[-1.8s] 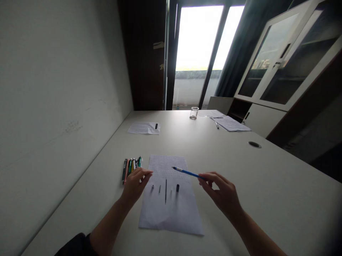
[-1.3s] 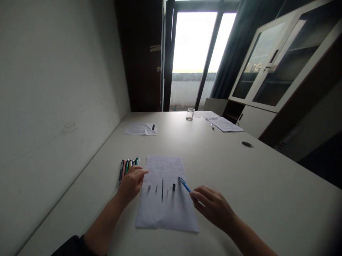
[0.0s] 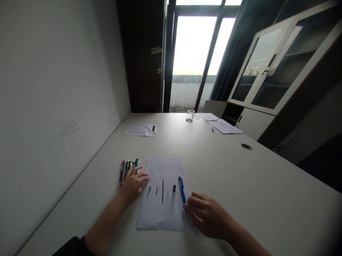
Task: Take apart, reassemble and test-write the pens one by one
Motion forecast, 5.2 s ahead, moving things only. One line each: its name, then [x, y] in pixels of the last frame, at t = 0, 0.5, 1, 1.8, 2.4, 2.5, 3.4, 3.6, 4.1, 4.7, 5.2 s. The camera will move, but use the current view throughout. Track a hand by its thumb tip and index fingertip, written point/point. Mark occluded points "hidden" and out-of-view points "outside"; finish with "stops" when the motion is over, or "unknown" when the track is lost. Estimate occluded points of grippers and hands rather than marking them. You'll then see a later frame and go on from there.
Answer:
right hand: [191, 212]/[184, 211] [194, 192]/[187, 187] [192, 192]/[186, 186] [191, 182]/[185, 176] [197, 182]/[191, 176] [198, 181]/[192, 176] [198, 181]/[192, 175] [198, 182]/[193, 176] [196, 184]/[191, 178] [190, 191]/[186, 190] [188, 196]/[182, 194]

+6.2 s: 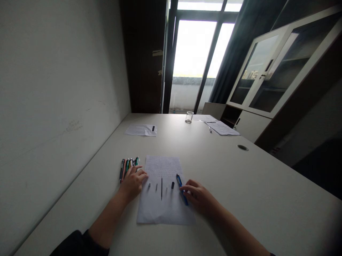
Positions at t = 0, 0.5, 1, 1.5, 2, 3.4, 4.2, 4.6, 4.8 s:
blue pen barrel: [182, 189] [187, 190] [192, 187] [194, 183] [187, 173] [153, 172] stops
black pen grip sleeve: [173, 185] [173, 185] [173, 185] [173, 185] [173, 185] [173, 185] [172, 174] stops
left hand: [139, 179]/[150, 178] [139, 179]/[150, 178] [139, 179]/[150, 178] [141, 177]/[151, 174] [148, 174]/[154, 169] [149, 175]/[154, 171] [149, 176]/[153, 174] stops
right hand: [185, 193]/[180, 191] [186, 192]/[185, 194] [192, 188]/[189, 188] [194, 185]/[192, 182] [190, 177]/[191, 177] [173, 184]/[171, 179] [178, 176]/[177, 174] stops

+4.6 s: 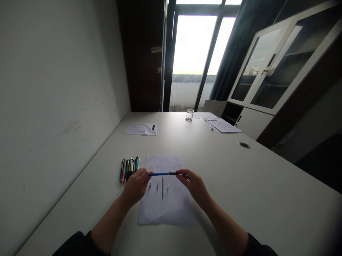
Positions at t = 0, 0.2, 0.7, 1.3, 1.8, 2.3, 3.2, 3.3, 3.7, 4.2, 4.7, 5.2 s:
blue pen barrel: [153, 174] [154, 174] [155, 175] [155, 178] [157, 181] [154, 177] [154, 177] [154, 177] [154, 177] [154, 178] [155, 179] [156, 180]
black pen grip sleeve: [173, 174] [173, 174] [171, 175] [169, 178] [166, 181] [162, 176] [162, 177] [162, 177] [162, 177] [163, 178] [164, 180] [165, 181]
small white plastic pen part: [168, 189] [168, 189] [168, 189] [168, 189] [168, 189] [168, 189] [170, 178] [170, 177] [169, 177] [169, 179] hidden hidden
left hand: [150, 177]/[154, 175] [150, 177]/[154, 175] [151, 177]/[155, 176] [153, 179]/[158, 177] [157, 183]/[164, 178] [153, 179]/[160, 175] [153, 180]/[160, 175] [154, 180]/[160, 176] [154, 180]/[160, 176] [154, 180]/[159, 177] [155, 182]/[161, 178] [155, 183]/[162, 179]
right hand: [178, 176]/[177, 173] [178, 176]/[177, 173] [177, 177]/[176, 175] [174, 180]/[174, 179] [171, 183]/[170, 181] [171, 184]/[170, 181] [173, 179]/[170, 181] [173, 179]/[170, 180] [172, 180]/[171, 180] [172, 181]/[172, 180] [172, 182]/[172, 177] [171, 183]/[172, 182]

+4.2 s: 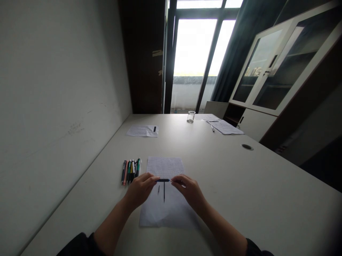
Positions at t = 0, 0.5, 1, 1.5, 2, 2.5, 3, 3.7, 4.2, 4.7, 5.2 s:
blue pen barrel: [156, 180] [156, 181] [157, 182] [154, 179] [150, 176] [148, 175] [148, 176] [148, 175] [148, 176] [149, 178] [150, 178]
black pen grip sleeve: [164, 180] [165, 182] [166, 183] [163, 177] [157, 171] [155, 169] [155, 170] [155, 170] [156, 172] [159, 176] [160, 177]
thin ink refill: [164, 191] [164, 191] [164, 191] [164, 191] [164, 191] [167, 190] [170, 196] [175, 199] [180, 185] [176, 176] [175, 176]
left hand: [155, 182]/[161, 179] [156, 184]/[162, 180] [157, 185]/[163, 181] [154, 181]/[159, 177] [151, 177]/[154, 174] [149, 178]/[152, 173] [148, 179]/[152, 174] [148, 179]/[152, 174] [149, 177]/[153, 174] [151, 179]/[155, 178] [152, 180]/[155, 179]
right hand: [173, 183]/[173, 183] [173, 184]/[173, 179] [172, 185]/[173, 184] [172, 185]/[170, 184] [169, 196]/[164, 195] [169, 196]/[167, 198] [169, 196]/[169, 198] [178, 197]/[177, 199] [180, 188]/[178, 189] [182, 177]/[182, 175] [180, 178]/[180, 177]

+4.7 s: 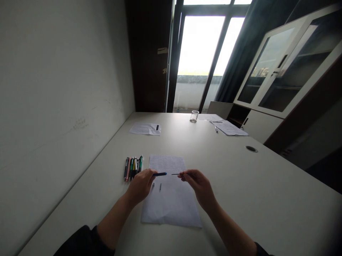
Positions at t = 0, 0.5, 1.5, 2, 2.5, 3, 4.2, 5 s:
blue pen barrel: [152, 175] [153, 176] [157, 178] [158, 179] [158, 180] [158, 180] [149, 173] [149, 173]
black pen grip sleeve: [162, 174] [163, 175] [166, 179] [167, 179] [168, 181] [168, 179] [158, 173] [157, 173]
thin ink refill: [180, 174] [178, 175] [174, 179] [174, 180] [174, 181] hidden [163, 173] [164, 173]
small pen spring: [160, 187] [160, 187] [160, 187] [160, 187] [160, 187] [160, 187] [160, 186] [167, 173]
left hand: [154, 176]/[158, 175] [154, 178]/[158, 176] [158, 181]/[162, 179] [159, 182]/[163, 179] [160, 182]/[164, 180] [160, 181]/[164, 179] [150, 175]/[154, 173] [150, 175]/[154, 173]
right hand: [186, 175]/[186, 174] [184, 177]/[183, 176] [179, 180]/[178, 180] [177, 183]/[177, 181] [176, 182]/[176, 183] [176, 180]/[175, 184] [161, 188]/[160, 185] [172, 173]/[172, 173]

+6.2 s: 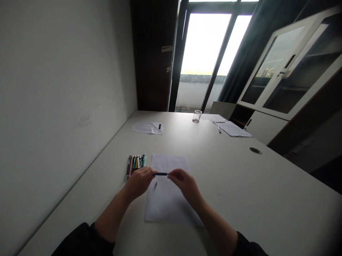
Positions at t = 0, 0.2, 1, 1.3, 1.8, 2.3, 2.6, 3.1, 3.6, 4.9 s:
blue pen barrel: [153, 174] [153, 173] [150, 171] [147, 169] [147, 170] [149, 172] [151, 173] [151, 173] stops
black pen grip sleeve: [162, 174] [162, 174] [159, 171] [155, 169] [156, 170] [158, 172] [160, 173] [160, 173] [160, 173] [163, 174]
small pen spring: [168, 174] [168, 175] [164, 172] [160, 170] [161, 170] [163, 171] [165, 174] [166, 173] hidden hidden
silver pen tip cone: [156, 184] [156, 184] [156, 184] [156, 184] [163, 178] [171, 171] [168, 174] stops
left hand: [155, 176]/[159, 173] [155, 176]/[159, 173] [151, 174]/[155, 171] [148, 171]/[152, 170] [148, 172]/[153, 171] [151, 173]/[155, 172] [152, 175]/[158, 173] stops
right hand: [169, 177]/[171, 175] [170, 176]/[170, 176] [168, 179]/[167, 179] [159, 186]/[156, 181] [157, 185]/[156, 185] [172, 173]/[171, 172] [170, 174]/[169, 173] [170, 174]/[169, 173] [169, 175]/[169, 174] [168, 178]/[167, 172]

